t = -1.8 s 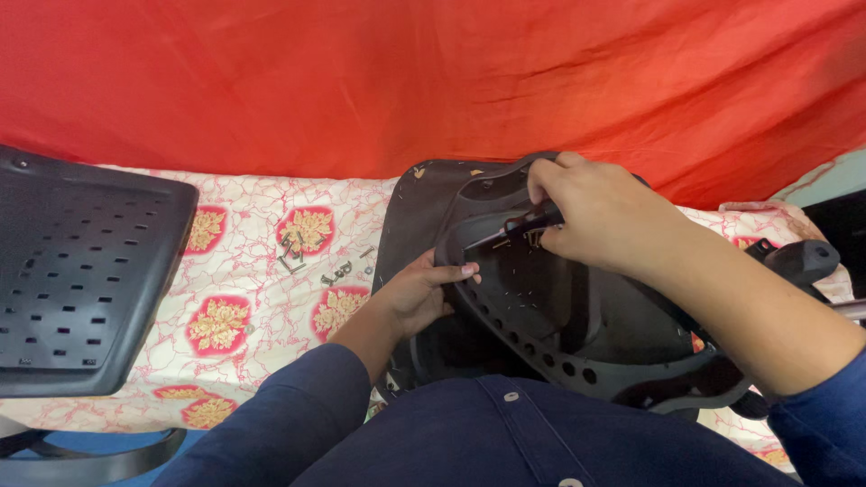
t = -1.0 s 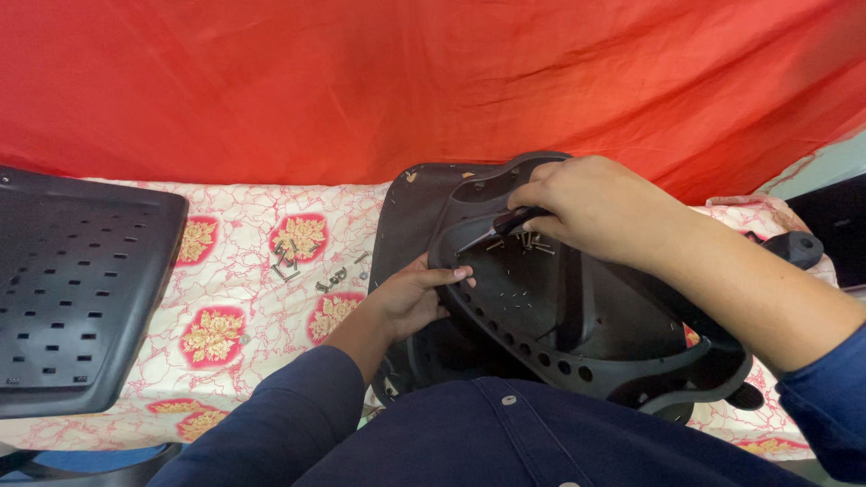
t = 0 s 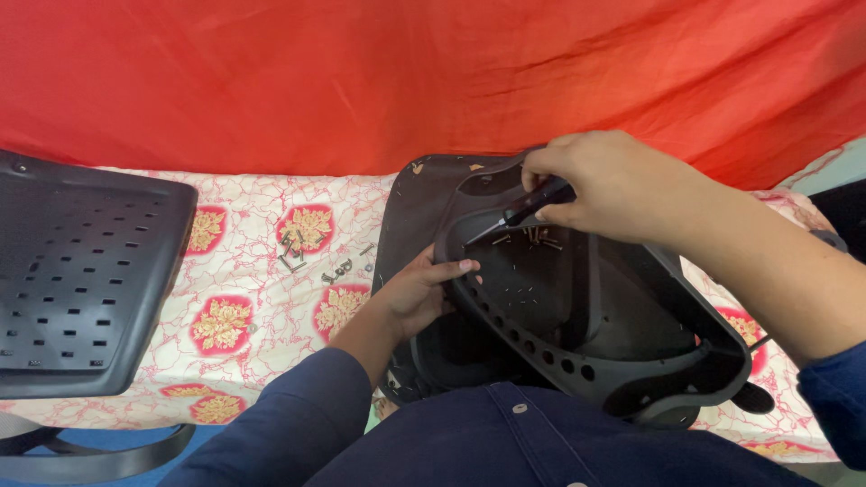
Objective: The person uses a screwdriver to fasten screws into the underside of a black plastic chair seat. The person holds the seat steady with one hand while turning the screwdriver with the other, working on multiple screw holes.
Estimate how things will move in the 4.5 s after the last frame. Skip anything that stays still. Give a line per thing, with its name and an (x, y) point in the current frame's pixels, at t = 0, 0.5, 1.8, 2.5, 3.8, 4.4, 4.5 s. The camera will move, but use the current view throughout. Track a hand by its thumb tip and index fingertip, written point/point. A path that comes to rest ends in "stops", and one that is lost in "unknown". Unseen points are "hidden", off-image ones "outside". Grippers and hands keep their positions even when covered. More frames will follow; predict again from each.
black-handled screwdriver: (522, 211) (516, 218) (554, 242) (553, 268) (540, 278) (540, 285) (540, 285)
black plastic loop armrest with holes: (568, 327) (568, 329) (543, 298) (526, 318) (502, 291) stops
left hand: (467, 264)/(468, 246) (467, 270)/(467, 243) (481, 268)/(489, 272) (463, 265)/(471, 271) (441, 200)/(453, 214) (459, 219)/(457, 218) (461, 220)/(458, 217)
right hand: (538, 222)/(537, 190) (525, 228)/(525, 207) (576, 254)/(582, 234) (568, 277)/(572, 262) (577, 299)/(562, 284) (569, 312)/(561, 292) (568, 312)/(561, 292)

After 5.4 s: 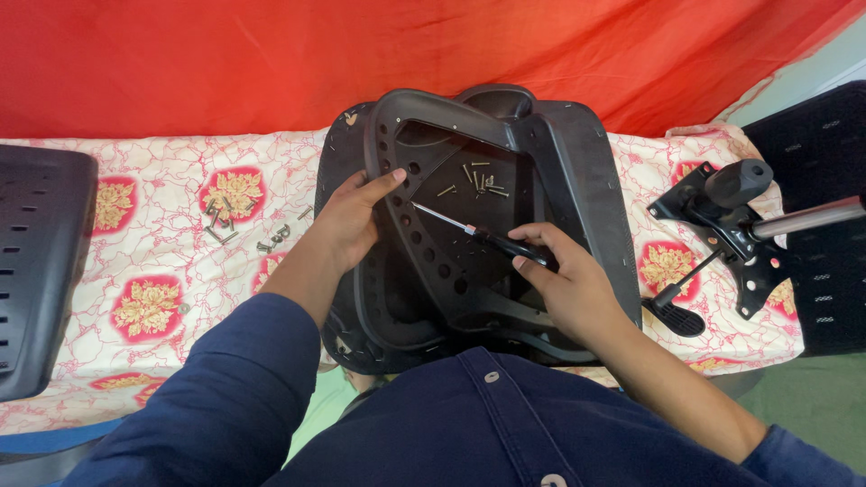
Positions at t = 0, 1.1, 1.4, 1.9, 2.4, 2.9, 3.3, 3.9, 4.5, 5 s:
black-handled screwdriver: (490, 239) (489, 236) (487, 238) (475, 237) (473, 234) (478, 236) (482, 240) (483, 240) (482, 230) (480, 231)
black plastic loop armrest with holes: (457, 248) (459, 245) (455, 249) (430, 257) (415, 264) (427, 268) (422, 264) stops
small metal screw: (411, 203) (412, 199) (408, 202) (398, 199) (396, 191) (402, 191) (405, 192) (410, 196) (403, 181) (397, 190)
left hand: (398, 172)/(400, 172) (401, 174)/(401, 172) (398, 189)/(395, 178) (388, 206)/(385, 180) (385, 204)/(327, 153) (393, 213)/(338, 156) (393, 190)/(362, 150) (414, 188)/(419, 178) (394, 186)/(402, 179) (389, 189)/(394, 182)
right hand: (517, 264)/(516, 238) (514, 261)/(513, 234) (515, 263)/(511, 238) (510, 253)/(496, 237) (514, 249)/(495, 239) (520, 254)/(498, 245) (525, 256)/(502, 248) (528, 254)/(502, 248) (527, 246)/(501, 240) (527, 247)/(502, 240)

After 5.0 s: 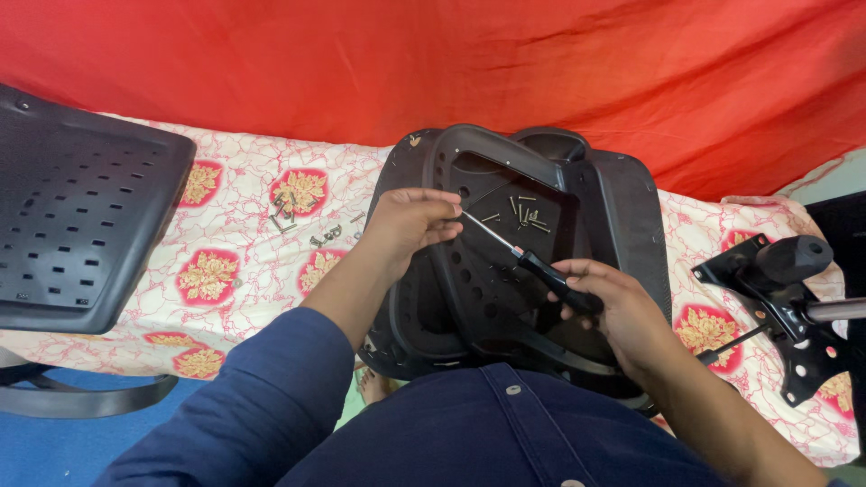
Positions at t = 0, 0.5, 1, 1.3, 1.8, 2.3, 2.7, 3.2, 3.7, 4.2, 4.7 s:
black-handled screwdriver: (530, 261) (537, 256) (535, 261) (541, 260) (539, 258) (554, 264) (567, 250) (569, 254) (571, 240) (569, 233) (559, 232)
black plastic loop armrest with holes: (497, 276) (497, 276) (497, 276) (497, 276) (497, 276) (497, 276) (497, 276) (519, 270) stops
small metal screw: (459, 210) (460, 215) (461, 212) (462, 211) (463, 212) (477, 219) (489, 199) (490, 228) (495, 228) (487, 225) (480, 228)
left hand: (451, 208)/(456, 202) (451, 210)/(455, 206) (451, 208)/(456, 204) (452, 212)/(459, 205) (451, 208)/(457, 203) (467, 218)/(471, 201) (492, 235)/(492, 218) (455, 244)/(434, 254) (464, 246)/(441, 236) (473, 255)/(473, 235) (472, 257)/(471, 238)
right hand: (576, 284)/(551, 273) (581, 271)/(559, 262) (590, 277)/(554, 275) (596, 262)/(559, 284) (578, 267)/(571, 292) (595, 267)/(586, 296) (609, 260)/(603, 287) (589, 267)/(588, 265) (581, 251)/(590, 240) (583, 247)/(588, 237) (569, 245)/(578, 233)

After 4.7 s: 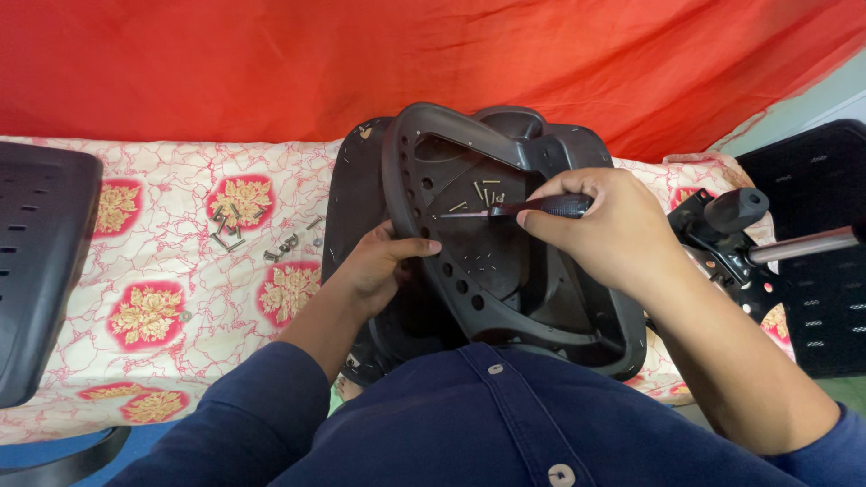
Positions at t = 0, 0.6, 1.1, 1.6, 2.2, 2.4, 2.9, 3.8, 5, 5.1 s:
black-handled screwdriver: (516, 210) (511, 207) (502, 198) (505, 187) (501, 179) (498, 188) (497, 191) (499, 184) (492, 192) (493, 193)
left hand: (433, 246)/(429, 226) (434, 246)/(430, 225) (435, 248)/(432, 228) (438, 249)/(436, 227) (437, 254)/(436, 230) (438, 252)/(439, 229) (436, 247)/(436, 228) (430, 236)/(437, 226) (418, 239)/(436, 229) (420, 235)/(435, 229)
right hand: (527, 222)/(535, 209) (520, 220)/(527, 207) (513, 188)/(520, 189) (545, 134)/(522, 124) (566, 131)/(526, 133) (518, 141)/(515, 145) (505, 197)/(524, 163) (528, 151)/(543, 148) (502, 148)/(531, 155) (509, 152)/(539, 169)

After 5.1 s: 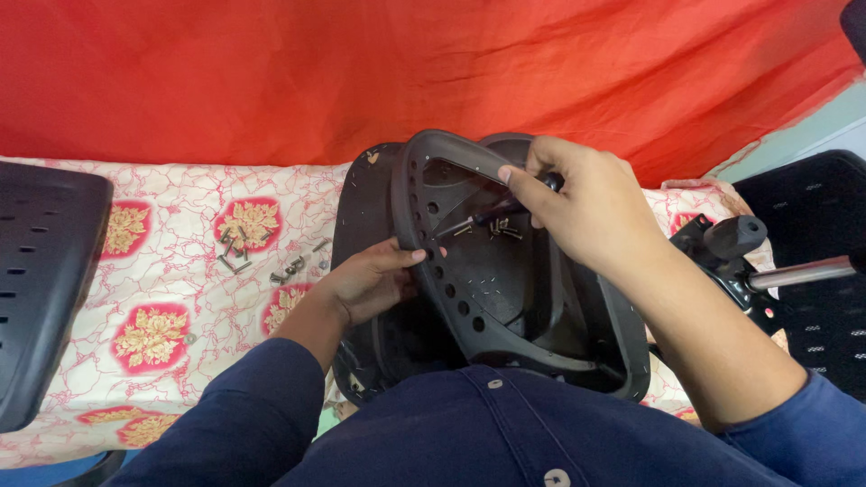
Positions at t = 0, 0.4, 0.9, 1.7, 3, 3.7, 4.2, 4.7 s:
black-handled screwdriver: (492, 212) (490, 216) (493, 211) (486, 214) (478, 210) (475, 209) (456, 213) (464, 212)
left hand: (421, 253)/(436, 247) (421, 239)/(438, 247) (418, 238)/(433, 245) (420, 238)/(436, 245) (419, 241)/(436, 249) (407, 231)/(433, 247) stops
right hand: (507, 175)/(535, 192) (503, 221)/(521, 185) (509, 216)/(519, 181) (490, 196)/(513, 173) (487, 192)/(509, 169) (491, 212)/(511, 163) (456, 195)/(488, 186) (481, 217)/(493, 184)

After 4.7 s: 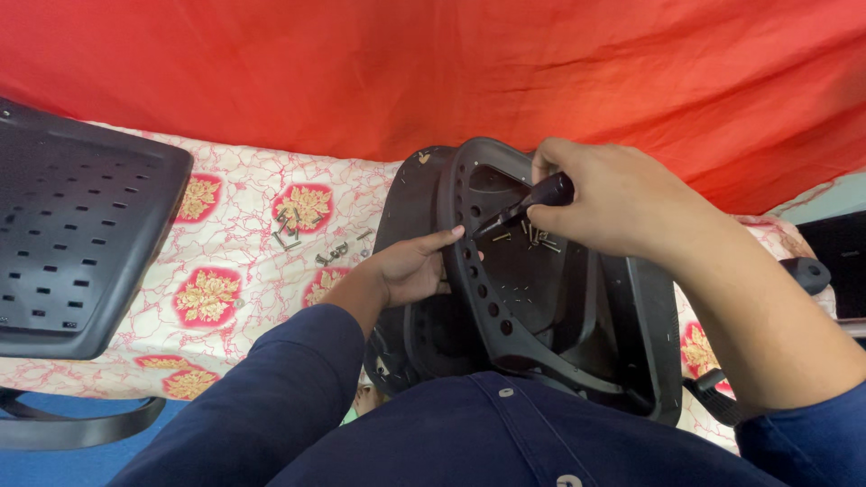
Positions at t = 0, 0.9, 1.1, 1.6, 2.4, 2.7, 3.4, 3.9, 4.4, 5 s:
black-handled screwdriver: (520, 210) (518, 212) (519, 212) (527, 201) (518, 207) (514, 207) (525, 211) (517, 210) (539, 204) (528, 210)
right hand: (536, 216)/(550, 187) (528, 202)/(555, 197) (540, 201)/(560, 195) (558, 205)/(555, 173) (517, 202)/(539, 201) (519, 191)/(540, 191) (541, 213)/(553, 191) (528, 209)/(540, 193) (558, 210)/(571, 182) (539, 194)/(560, 190)

